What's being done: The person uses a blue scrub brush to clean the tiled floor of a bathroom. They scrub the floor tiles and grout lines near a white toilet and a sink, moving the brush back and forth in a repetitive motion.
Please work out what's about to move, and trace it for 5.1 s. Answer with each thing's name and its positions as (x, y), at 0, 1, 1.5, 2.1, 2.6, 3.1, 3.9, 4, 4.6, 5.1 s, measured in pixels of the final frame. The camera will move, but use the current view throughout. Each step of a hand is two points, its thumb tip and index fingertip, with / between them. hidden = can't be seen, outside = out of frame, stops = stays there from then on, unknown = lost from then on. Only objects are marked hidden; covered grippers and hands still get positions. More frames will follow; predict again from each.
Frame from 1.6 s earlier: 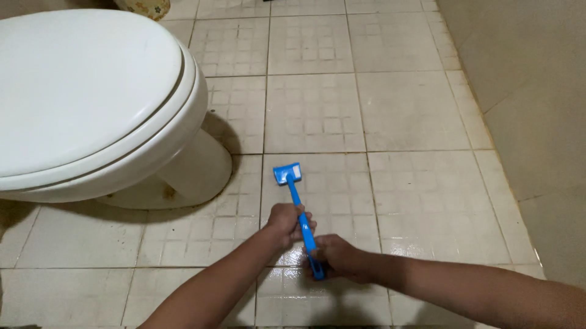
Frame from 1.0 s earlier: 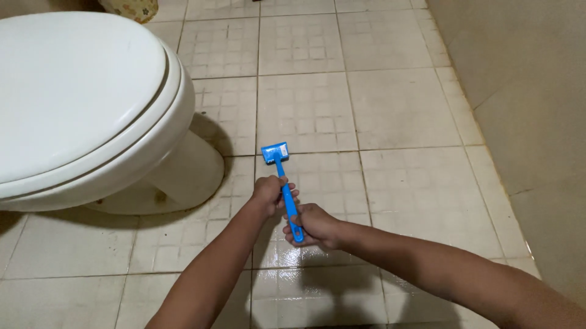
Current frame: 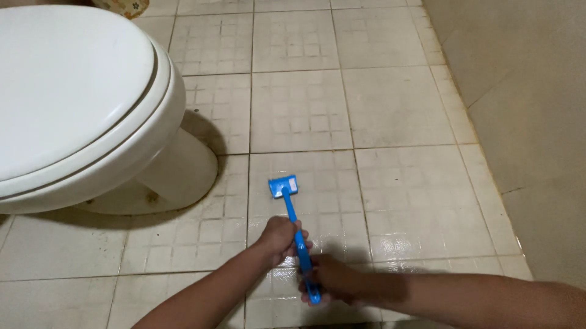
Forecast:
blue long-handled scrub brush: (299, 234) (285, 236) (314, 225) (286, 213) (286, 210) (299, 212) (306, 205) (296, 202) (277, 201) (307, 206)
left hand: (296, 221)/(300, 227) (289, 226)/(293, 233) (317, 213)/(318, 220) (282, 202)/(287, 209) (287, 199)/(292, 205) (301, 204)/(306, 210) (308, 193)/(312, 198) (299, 190)/(303, 196) (274, 191)/(280, 196) (308, 199)/(314, 203)
right hand: (305, 273)/(299, 273) (295, 273)/(290, 274) (305, 263)/(301, 261) (288, 247)/(285, 254) (297, 239)/(292, 244) (296, 245)/(292, 249) (302, 233)/(297, 236) (299, 231)/(293, 234) (285, 227)/(280, 233) (296, 234)/(295, 236)

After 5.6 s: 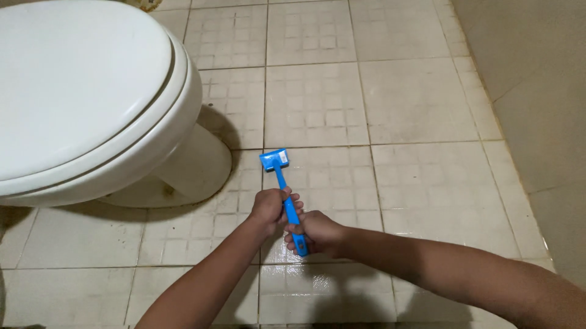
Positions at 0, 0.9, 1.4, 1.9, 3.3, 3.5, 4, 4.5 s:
blue long-handled scrub brush: (287, 198) (369, 196) (360, 194) (409, 197) (386, 179) (368, 175) (398, 179) (360, 177)
left hand: (284, 191)/(289, 191) (373, 183)/(377, 189) (359, 180)/(363, 185) (409, 185)/(414, 191) (386, 168)/(389, 172) (363, 161)/(367, 169) (398, 167)/(404, 175) (356, 161)/(362, 172)
right hand: (289, 228)/(286, 230) (362, 218)/(355, 222) (368, 215)/(359, 219) (410, 221)/(396, 224) (394, 208)/(385, 209) (378, 198)/(368, 204) (392, 208)/(384, 210) (368, 202)/(360, 206)

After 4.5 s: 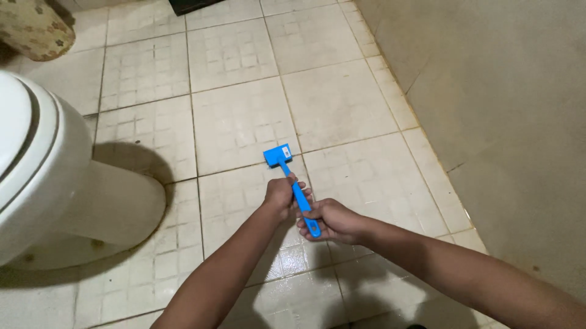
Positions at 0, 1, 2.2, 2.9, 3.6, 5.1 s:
blue long-handled scrub brush: (296, 187) (333, 172) (312, 174) (328, 172) (334, 170) (319, 168)
left hand: (292, 173)/(300, 182) (336, 166)/(342, 168) (310, 165)/(314, 167) (326, 161)/(331, 167) (331, 158)/(336, 165) (315, 155)/(323, 164)
right hand: (304, 210)/(298, 216) (339, 193)/(330, 201) (316, 197)/(308, 205) (330, 194)/(322, 200) (337, 192)/(326, 195) (326, 184)/(322, 192)

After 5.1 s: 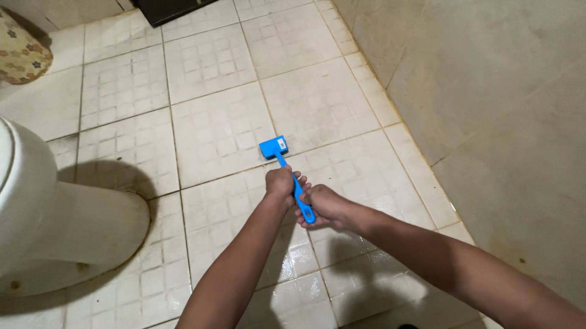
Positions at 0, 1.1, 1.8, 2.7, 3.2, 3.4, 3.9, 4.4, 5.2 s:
blue long-handled scrub brush: (292, 177) (308, 182) (293, 175) (282, 184) (271, 213) (267, 214) (286, 226) (310, 213) (313, 218)
left hand: (287, 165)/(296, 172) (303, 171)/(311, 180) (286, 164)/(296, 172) (277, 172)/(284, 177) (267, 245)/(276, 244) (271, 245)/(280, 243) (290, 261)/(296, 245) (307, 247)/(313, 247) (321, 254)/(320, 257)
right hand: (300, 194)/(296, 202) (313, 202)/(307, 213) (300, 191)/(298, 203) (291, 203)/(285, 210) (281, 237)/(282, 248) (275, 239)/(280, 249) (283, 214)/(279, 217) (309, 207)/(303, 207) (314, 210)/(306, 215)

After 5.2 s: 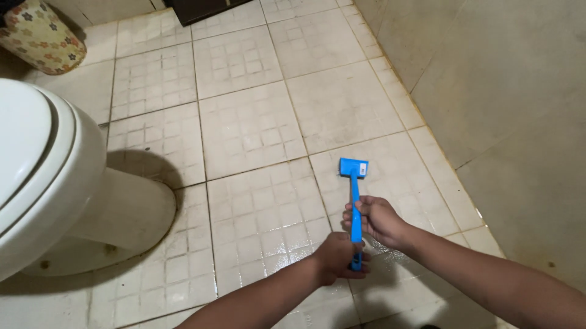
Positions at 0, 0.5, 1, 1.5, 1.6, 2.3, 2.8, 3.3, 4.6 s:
blue long-handled scrub brush: (356, 209) (338, 215) (329, 227) (327, 233) (320, 240) (324, 228) (332, 216) (313, 228) (316, 225)
left hand: (363, 244)/(361, 247) (344, 250)/(350, 249) (345, 266)/(349, 261) (348, 271)/(352, 265) (342, 277)/(346, 273) (340, 265)/(343, 259) (342, 252)/(346, 250) (329, 260)/(333, 257) (332, 264)/(335, 258)
right hand: (357, 202)/(349, 206) (335, 209)/(330, 214) (327, 219)/(321, 222) (328, 226)/(321, 231) (321, 233)/(315, 237) (322, 225)/(316, 222) (330, 212)/(325, 217) (309, 226)/(304, 225) (313, 222)/(309, 223)

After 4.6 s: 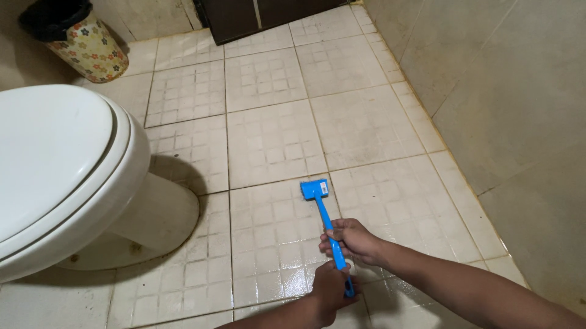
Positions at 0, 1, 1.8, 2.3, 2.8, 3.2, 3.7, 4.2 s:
blue long-handled scrub brush: (331, 233) (349, 212) (333, 216) (336, 216) (343, 197) (363, 186) (348, 194) (335, 190)
left hand: (345, 274)/(349, 268) (351, 244)/(356, 245) (346, 252)/(346, 248) (348, 250)/(351, 247) (362, 227)/(366, 227) (366, 215)/(370, 217) (346, 219)/(350, 221) (348, 220)/(352, 223)
right hand: (329, 230)/(324, 231) (347, 207)/(341, 211) (332, 211)/(327, 214) (336, 211)/(331, 215) (343, 191)/(338, 196) (362, 180)/(356, 183) (347, 188)/(341, 192) (335, 185)/(330, 189)

